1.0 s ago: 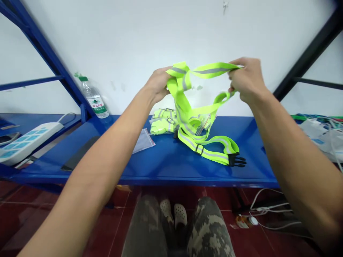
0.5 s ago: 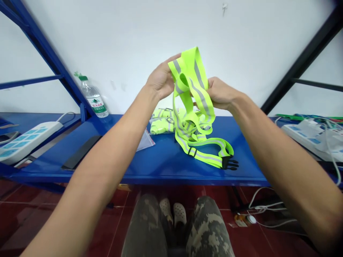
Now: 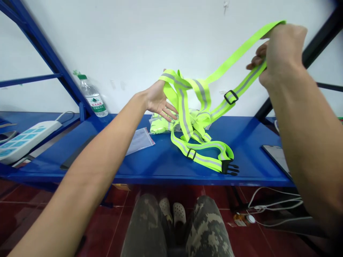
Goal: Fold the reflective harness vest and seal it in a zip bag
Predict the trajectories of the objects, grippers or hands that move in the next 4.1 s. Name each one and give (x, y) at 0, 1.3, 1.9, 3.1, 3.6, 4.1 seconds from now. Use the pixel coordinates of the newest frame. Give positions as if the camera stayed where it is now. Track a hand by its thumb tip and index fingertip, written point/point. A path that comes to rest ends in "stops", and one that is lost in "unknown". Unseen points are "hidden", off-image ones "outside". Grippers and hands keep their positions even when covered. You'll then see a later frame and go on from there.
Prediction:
neon yellow reflective harness vest: (199, 114) (219, 106) (219, 100) (224, 91) (219, 136) (201, 129)
left hand: (174, 78)/(183, 103) (186, 52)/(181, 49) (165, 71)/(160, 72) (189, 50)/(189, 58) (211, 130)/(199, 112) (184, 116)/(187, 102)
right hand: (258, 38)/(258, 40) (223, 72)/(223, 75) (238, 78)/(243, 74) unknown

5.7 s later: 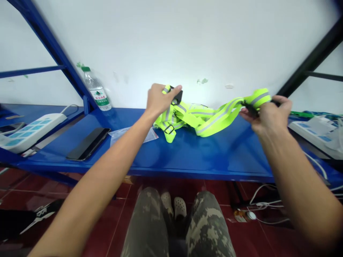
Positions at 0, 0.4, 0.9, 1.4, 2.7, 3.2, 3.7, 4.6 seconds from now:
neon yellow reflective harness vest: (199, 117) (194, 123) (192, 127) (192, 128) (196, 135) (197, 127) (195, 115) (192, 119)
right hand: (254, 107)/(272, 96) (214, 115)/(215, 108) (206, 121)/(208, 118) (220, 107)/(221, 107) (201, 129)/(198, 119) (228, 132)/(236, 133) (250, 107)/(258, 107) (216, 119)/(221, 119)

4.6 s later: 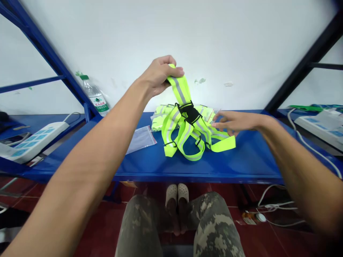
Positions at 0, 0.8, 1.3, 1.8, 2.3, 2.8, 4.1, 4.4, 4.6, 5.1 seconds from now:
neon yellow reflective harness vest: (190, 121) (199, 115) (193, 121) (194, 119) (218, 106) (216, 102) (199, 126) (203, 128) (204, 132) (206, 133)
left hand: (182, 75)/(173, 68) (169, 96)/(175, 87) (190, 57)/(192, 63) (198, 54)/(199, 50) (215, 107)/(210, 97) (174, 102)/(174, 101) (185, 144)/(179, 134) (205, 149)/(201, 135) (204, 154)/(199, 140) (207, 155)/(205, 127)
right hand: (216, 120)/(222, 120) (260, 83)/(261, 77) (192, 112)/(190, 102) (182, 98)/(185, 82) (232, 47)/(238, 38) unknown

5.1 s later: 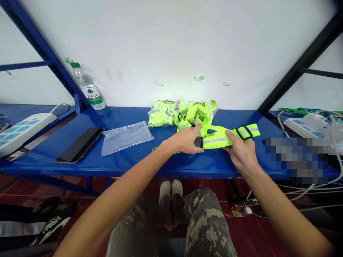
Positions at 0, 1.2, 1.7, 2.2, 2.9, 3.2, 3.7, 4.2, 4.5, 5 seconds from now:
neon yellow reflective harness vest: (203, 130) (201, 130) (198, 130) (194, 134) (196, 132) (200, 130) (201, 132) (202, 133) (204, 134) (201, 134)
left hand: (203, 152)/(202, 125) (202, 143)/(200, 138) (191, 143)/(190, 143) (169, 157)/(169, 133) (179, 126)/(173, 116) (196, 138)/(199, 130) (197, 148)/(203, 138) (200, 151)/(200, 140) (199, 154)/(199, 140) (201, 150)/(199, 143)
right hand: (222, 131)/(226, 130) (209, 141)/(209, 137) (193, 149)/(188, 141) (192, 150)/(185, 144) (194, 148)/(185, 144) (196, 150)/(189, 152) (203, 144)/(205, 135) (202, 154)/(201, 148) (203, 158)/(199, 144) (202, 153)/(197, 145)

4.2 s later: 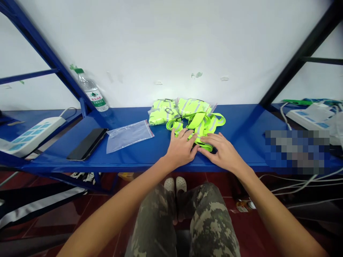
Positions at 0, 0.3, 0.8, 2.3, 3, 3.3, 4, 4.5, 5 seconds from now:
neon yellow reflective harness vest: (199, 128) (201, 129) (198, 130) (198, 131) (197, 131) (197, 131) (197, 132) (193, 133) (195, 137)
left hand: (198, 146)/(198, 135) (197, 148)/(197, 136) (198, 145)/(197, 138) (195, 133)/(191, 131) (194, 133)/(197, 132) (193, 133)/(197, 133) (194, 128)/(190, 135) (187, 122)/(186, 133) (186, 128)/(185, 128)
right hand: (200, 149)/(199, 143) (201, 152)/(197, 139) (200, 147)/(196, 141) (201, 135)/(197, 135) (200, 135)/(197, 135) (195, 147)/(194, 141) (197, 139)/(197, 138) (197, 130)/(195, 132) (193, 149)/(191, 137)

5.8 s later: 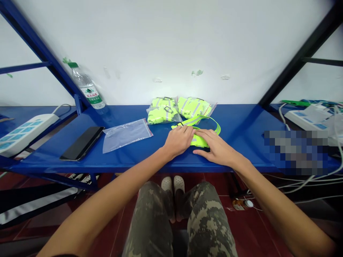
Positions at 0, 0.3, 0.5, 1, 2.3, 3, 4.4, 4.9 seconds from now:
neon yellow reflective harness vest: (197, 136) (196, 132) (197, 131) (200, 129) (191, 134) (193, 133) (187, 131) (183, 129)
left hand: (194, 132)/(191, 134) (194, 126)/(189, 127) (200, 132)/(192, 129) (195, 126)/(188, 130) (189, 121)/(186, 114) (192, 123)/(189, 130) (189, 122)/(181, 119) (179, 113)/(176, 127)
right hand: (194, 149)/(192, 135) (197, 141)/(192, 132) (199, 136)/(192, 130) (195, 134)/(204, 121) (187, 146)/(187, 127) (188, 145)/(189, 127) (183, 129)/(185, 125) (172, 137)/(183, 117)

